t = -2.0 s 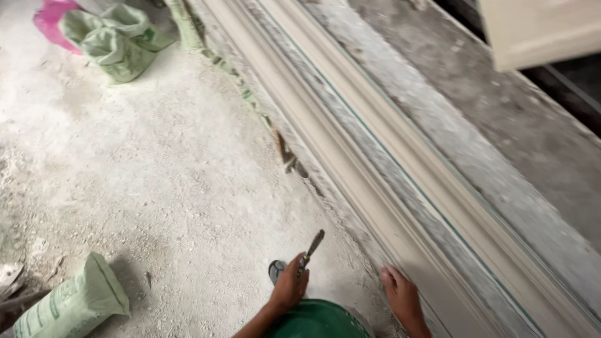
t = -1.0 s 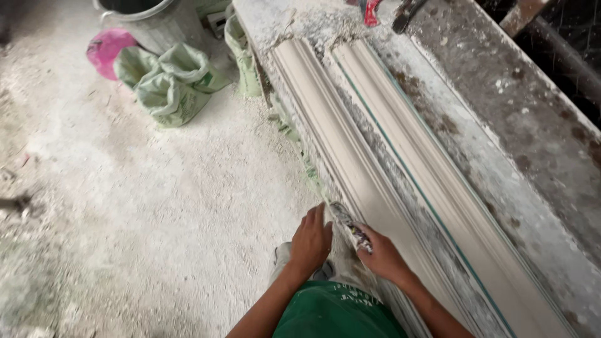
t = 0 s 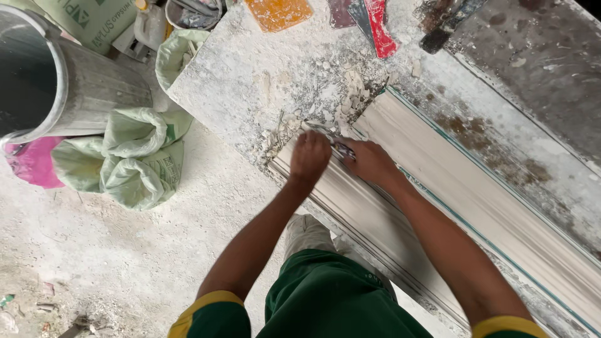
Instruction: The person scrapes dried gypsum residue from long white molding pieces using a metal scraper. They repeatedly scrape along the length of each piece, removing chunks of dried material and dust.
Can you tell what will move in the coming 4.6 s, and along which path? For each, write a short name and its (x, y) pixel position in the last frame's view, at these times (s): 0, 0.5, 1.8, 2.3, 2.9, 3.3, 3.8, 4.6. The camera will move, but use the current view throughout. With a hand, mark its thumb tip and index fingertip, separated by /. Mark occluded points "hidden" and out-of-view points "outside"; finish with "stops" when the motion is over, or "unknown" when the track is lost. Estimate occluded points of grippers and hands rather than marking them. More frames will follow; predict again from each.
metal scraper: (332, 141) (318, 125) (555, 336) outside outside outside outside outside
long white gypsum molding with plain edges: (385, 235) (385, 235) (385, 235) (385, 235) (385, 235) (385, 235) (385, 235) outside
left hand: (319, 151)/(321, 145) (305, 145)/(299, 126) (544, 317)/(541, 311) outside outside outside outside outside
right hand: (347, 161)/(340, 141) (313, 157)/(328, 133) (448, 314)/(488, 337) outside outside outside outside outside

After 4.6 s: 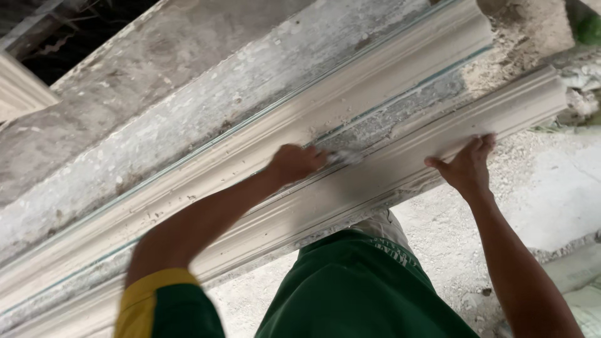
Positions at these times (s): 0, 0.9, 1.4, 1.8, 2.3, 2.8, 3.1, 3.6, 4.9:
metal scraper: (338, 157) (343, 152) (321, 173) (357, 149) (396, 125) (436, 112) (440, 114) (453, 101) (380, 206)
long white gypsum molding with plain edges: (315, 205) (333, 209) (334, 210) (345, 202) (350, 201) (363, 202) (364, 202) (349, 194) (302, 198)
left hand: (314, 161)/(326, 149) (316, 173)/(334, 160) (318, 188)/(304, 180) (350, 165)/(365, 155) (391, 131)/(407, 121) (420, 122)/(432, 112) (438, 123)/(446, 111) (442, 129)/(447, 109) (376, 221)/(372, 200)
right hand: (424, 160)/(485, 133) (558, 118)/(535, 118) (547, 124)/(531, 124) (547, 123)/(527, 130) (550, 117)/(527, 123) (557, 113)/(535, 123) (560, 113)/(536, 123) (555, 116)/(532, 128) (514, 100)/(522, 104)

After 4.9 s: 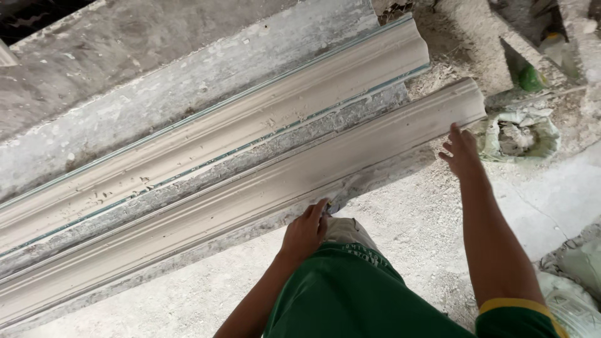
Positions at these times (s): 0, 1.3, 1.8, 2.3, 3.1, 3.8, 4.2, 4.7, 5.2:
metal scraper: (331, 206) (368, 182) (366, 185) (343, 174) (425, 148) (402, 165) (328, 218) (292, 206) (256, 221)
left hand: (326, 219)/(324, 199) (373, 190)/(376, 179) (359, 206)/(356, 190) (330, 190)/(331, 178) (436, 161)/(435, 155) (407, 181)/(399, 160) (345, 216)/(319, 216) (334, 197)/(305, 209) (285, 212)/(259, 224)
right hand: (451, 119)/(460, 125) (455, 190)/(450, 184) (471, 178)/(463, 174) (453, 170)/(447, 165) (496, 184)/(489, 178) (480, 154)/(475, 152) (366, 148)/(358, 116) (347, 170)/(333, 133) (349, 167)/(336, 131)

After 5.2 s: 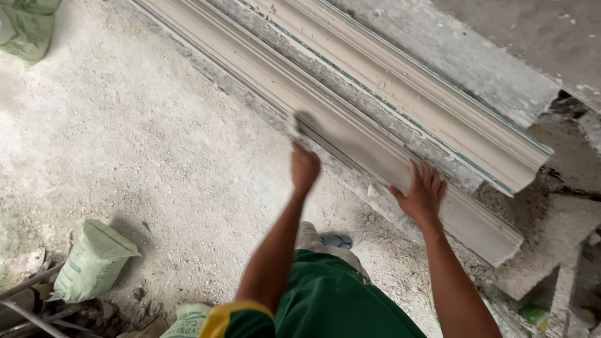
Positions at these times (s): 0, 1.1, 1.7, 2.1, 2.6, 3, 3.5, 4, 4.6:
metal scraper: (294, 131) (193, 52) (131, 7) outside outside outside outside outside outside
left hand: (315, 152)/(293, 136) (207, 73)/(190, 59) (149, 30)/(138, 20) (120, 11)/(107, 2) outside outside outside outside outside
right hand: (385, 185)/(410, 156) (270, 104)/(283, 78) (212, 53)/(217, 34) (180, 28)/(182, 10) outside outside outside outside outside

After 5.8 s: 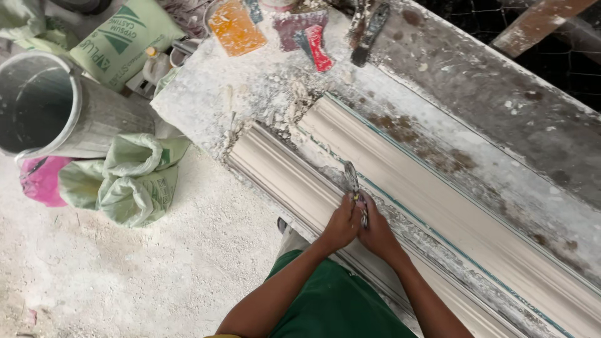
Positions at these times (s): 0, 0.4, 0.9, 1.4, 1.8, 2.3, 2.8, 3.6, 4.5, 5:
metal scraper: (356, 191) (377, 151) (334, 126) (339, 120) (360, 120) (377, 129) (404, 153) (491, 221) (587, 300) (486, 211)
left hand: (359, 205)/(356, 196) (367, 154)/(372, 137) (325, 129)/(330, 114) (334, 140)/(334, 130) (344, 128)/(347, 127) (367, 126)/(377, 127) (396, 151)/(411, 157) (471, 214)/(478, 217) (566, 294)/(555, 289) (479, 206)/(475, 194)
right hand: (352, 215)/(359, 188) (382, 171)/(384, 155) (336, 140)/(339, 124) (341, 129)/(342, 133) (375, 184)/(380, 171) (452, 279)/(479, 285) (450, 275)/(478, 282) (454, 274)/(482, 283) (429, 271)/(459, 267) outside

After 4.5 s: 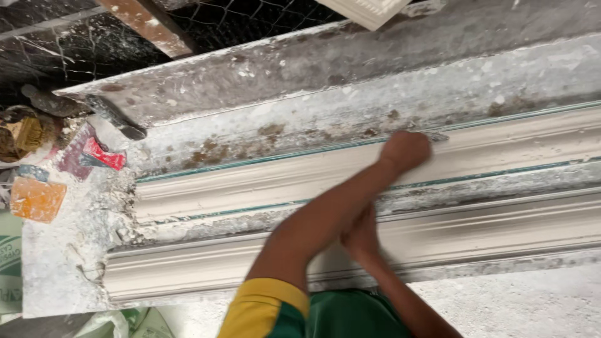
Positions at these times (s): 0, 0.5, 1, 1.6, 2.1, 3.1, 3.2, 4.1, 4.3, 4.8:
metal scraper: (434, 138) (326, 141) (363, 136) (547, 110) (399, 125) (595, 97) outside (580, 97) (564, 106) outside
left hand: (420, 147)/(414, 150) (315, 145)/(310, 136) (342, 142)/(349, 131) (531, 111)/(525, 114) (395, 131)/(386, 123) (585, 100)/(565, 98) outside (574, 104)/(565, 89) (548, 114)/(555, 102) outside
right hand: (338, 220)/(355, 194) (468, 193)/(488, 179) (473, 193)/(494, 175) (482, 201)/(498, 180) (592, 176)/outside (594, 174)/outside (585, 182)/outside outside outside outside

